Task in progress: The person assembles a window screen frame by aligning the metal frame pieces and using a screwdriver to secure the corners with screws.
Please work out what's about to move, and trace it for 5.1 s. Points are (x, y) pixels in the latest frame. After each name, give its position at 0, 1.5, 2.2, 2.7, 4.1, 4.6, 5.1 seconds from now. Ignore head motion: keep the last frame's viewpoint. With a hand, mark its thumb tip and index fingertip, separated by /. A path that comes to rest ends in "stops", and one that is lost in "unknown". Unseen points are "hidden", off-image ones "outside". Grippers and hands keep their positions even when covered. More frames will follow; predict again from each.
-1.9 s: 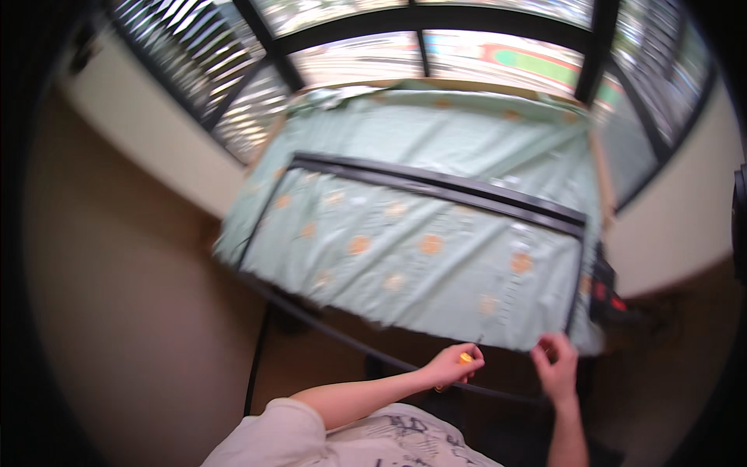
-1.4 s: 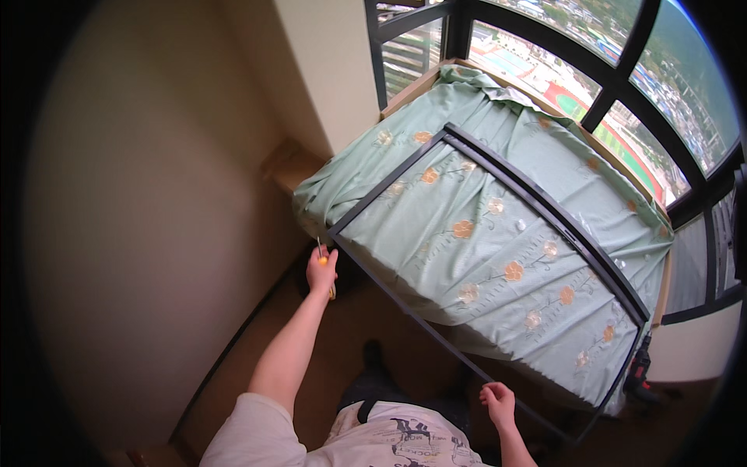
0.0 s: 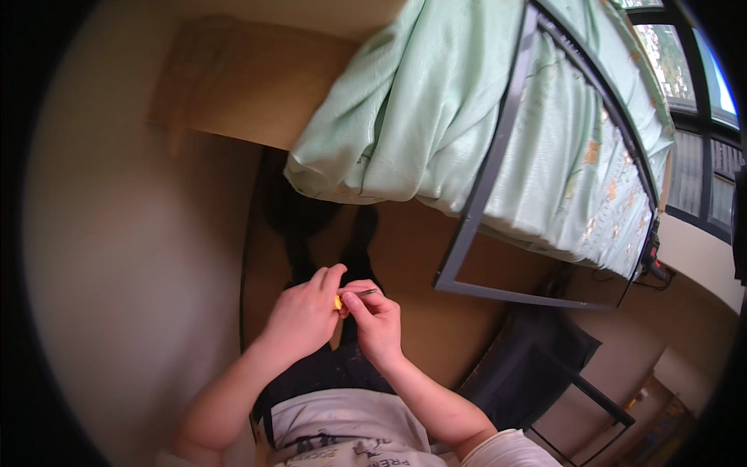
yellow and black screwdriver: (338, 302) (367, 275) (366, 277) (372, 265) (378, 270) (389, 272) (391, 265)
dark metal window screen frame: (560, 187) (560, 187) (560, 187) (560, 187) (512, 207) (512, 208) (515, 182)
left hand: (340, 309)/(337, 278) (352, 286)/(344, 257) (360, 293)/(350, 267) (368, 274)/(347, 255) (377, 286)/(383, 263) (374, 283)/(389, 256) (382, 278)/(390, 252)
right hand: (353, 297)/(345, 298) (418, 289)/(399, 270) (417, 289)/(398, 269) (451, 303)/(475, 265) (444, 303)/(452, 287) (444, 303)/(450, 287) (463, 291)/(470, 268)

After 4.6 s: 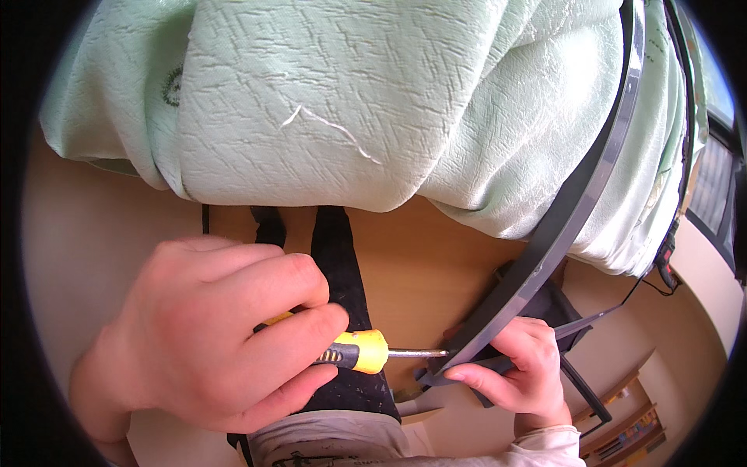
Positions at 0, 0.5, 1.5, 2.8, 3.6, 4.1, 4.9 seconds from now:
yellow and black screwdriver: (344, 353) (344, 354) (286, 360) (279, 375) (288, 362) (292, 344) hidden
dark metal window screen frame: (589, 216) (614, 179) (566, 250) (546, 260) (545, 262) (543, 260) (551, 245)
left hand: (316, 365)/(344, 322) (328, 366)/(341, 337) (512, 334)/(483, 318) (461, 349)/(457, 336) (456, 345)/(459, 329) (456, 346)/(459, 328) (465, 344)/(452, 340)
right hand: (447, 374)/(461, 345) (485, 367)/(507, 331) (290, 377)/(218, 284) (261, 390)/(201, 309) (296, 384)/(216, 318) (292, 355)/(219, 301) unknown

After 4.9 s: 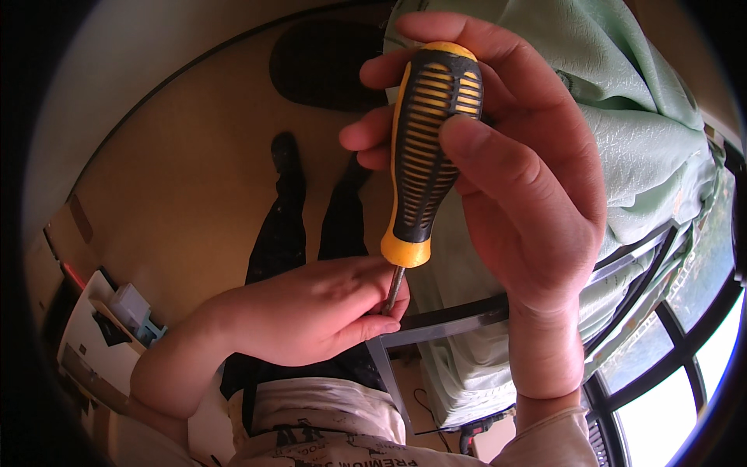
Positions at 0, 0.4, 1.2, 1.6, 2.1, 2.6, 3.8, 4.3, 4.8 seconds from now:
yellow and black screwdriver: hidden hidden hidden hidden hidden (460, 175) (465, 168) (467, 161) (463, 158)
left hand: (391, 330)/(389, 318) (401, 327)/(390, 315) (373, 328)/(386, 320) (379, 328)/(386, 315) (403, 327)/(395, 313) (407, 325)/(387, 310) (393, 323)/(382, 311) (411, 319)/(382, 310) (403, 308)/(377, 302)

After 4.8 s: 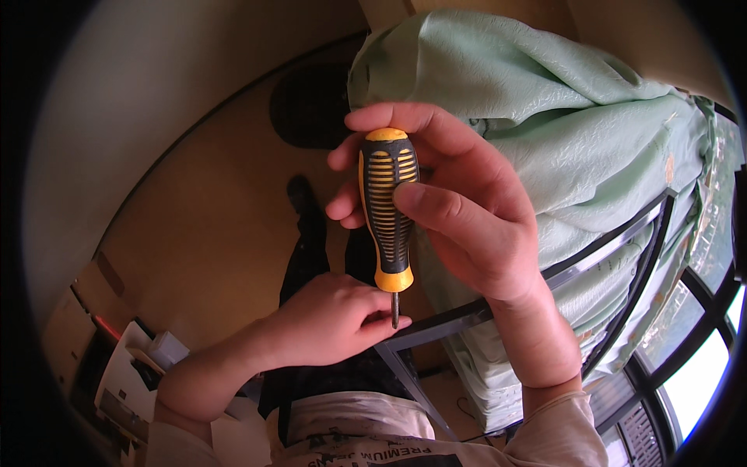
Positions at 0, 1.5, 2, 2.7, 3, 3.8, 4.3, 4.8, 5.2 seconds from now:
yellow and black screwdriver: (389, 216) (389, 445) (218, 389) (221, 391) (256, 424) outside outside outside outside
dark metal window screen frame: hidden hidden outside outside outside outside outside outside (337, 455)
left hand: (401, 323)/(381, 320) outside (229, 199)/(233, 187) (357, 346)/(364, 342) (392, 391)/(401, 385) outside outside (375, 464)/(376, 461) (345, 428)/(344, 423)
right hand: (410, 197)/(364, 115) (419, 444)/(424, 419) (249, 392)/(246, 391) (244, 394)/(241, 392) (276, 428)/(276, 425) outside outside outside outside

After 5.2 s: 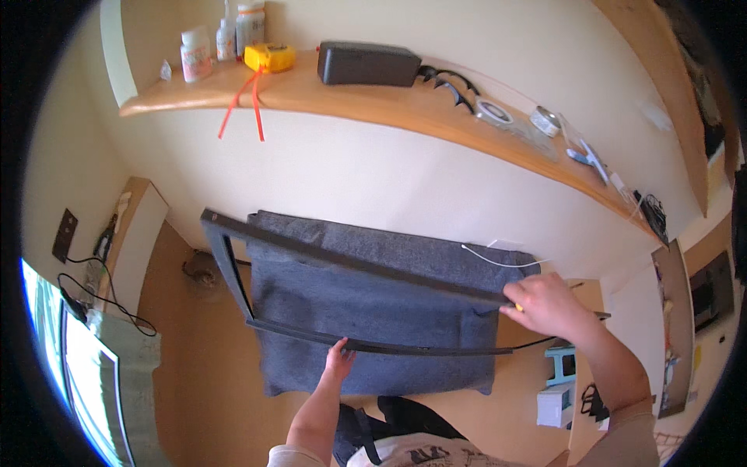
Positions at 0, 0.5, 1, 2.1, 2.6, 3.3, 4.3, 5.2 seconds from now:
yellow and black screwdriver: (519, 307) (461, 295) (476, 301) (565, 372) (568, 338) (568, 335) (568, 299) (569, 292)
dark metal window screen frame: (391, 309) (377, 320) (403, 301) (521, 314) (559, 312) (561, 310) (534, 298) (503, 294)
left hand: (343, 339)/(342, 339) (318, 348)/(312, 345) (307, 385)/(304, 378) (560, 318)/(557, 313) (557, 325)/(561, 318) (558, 328)/(561, 320) (552, 302)/(546, 293) (553, 294)/(550, 292)
right hand: (507, 311)/(520, 300) (414, 310)/(421, 306) (442, 286)/(442, 285) (573, 369)/(570, 371) (570, 339)/(568, 337) (571, 337)/(567, 333) (573, 300)/(569, 297) (572, 290)/(563, 294)

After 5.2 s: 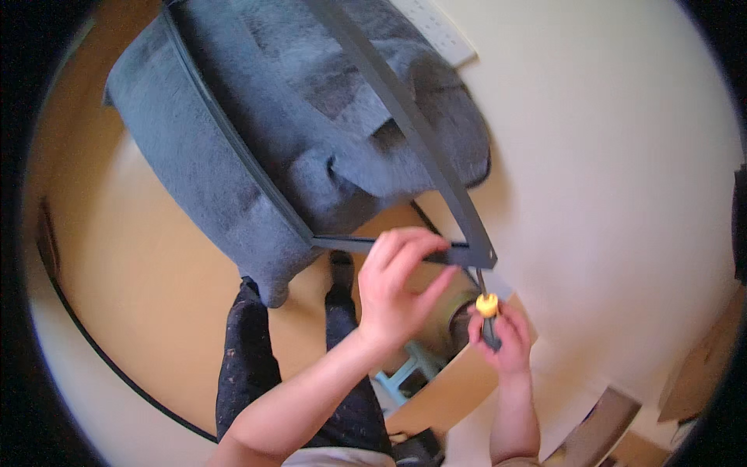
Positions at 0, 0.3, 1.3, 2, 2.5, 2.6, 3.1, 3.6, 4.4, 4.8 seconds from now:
yellow and black screwdriver: (489, 315) (502, 314) (493, 342) (482, 320) (501, 321) (488, 315) (489, 317) (490, 308) (484, 321) (488, 318)
dark metal window screen frame: (350, 146) (346, 146) (375, 189) (441, 202) (431, 209) (435, 208) (435, 212) (428, 205) (415, 203) (415, 198)
left hand: (446, 271)/(440, 249) (447, 274)/(439, 252) (474, 324)/(471, 299) (463, 305)/(447, 278) (459, 310)/(449, 284) (464, 306)/(453, 279) (474, 303)/(453, 275) (469, 296)/(449, 269) (457, 305)/(448, 277) (453, 299)/(447, 270)
right hand: (501, 319)/(475, 306) (495, 325)/(493, 315) (481, 352)/(501, 323) (469, 346)/(494, 316) (515, 345)/(504, 309) (532, 313)/(490, 311) (512, 340)/(502, 308) (529, 324)/(496, 295) (509, 339)/(494, 307) (509, 335)/(500, 311)

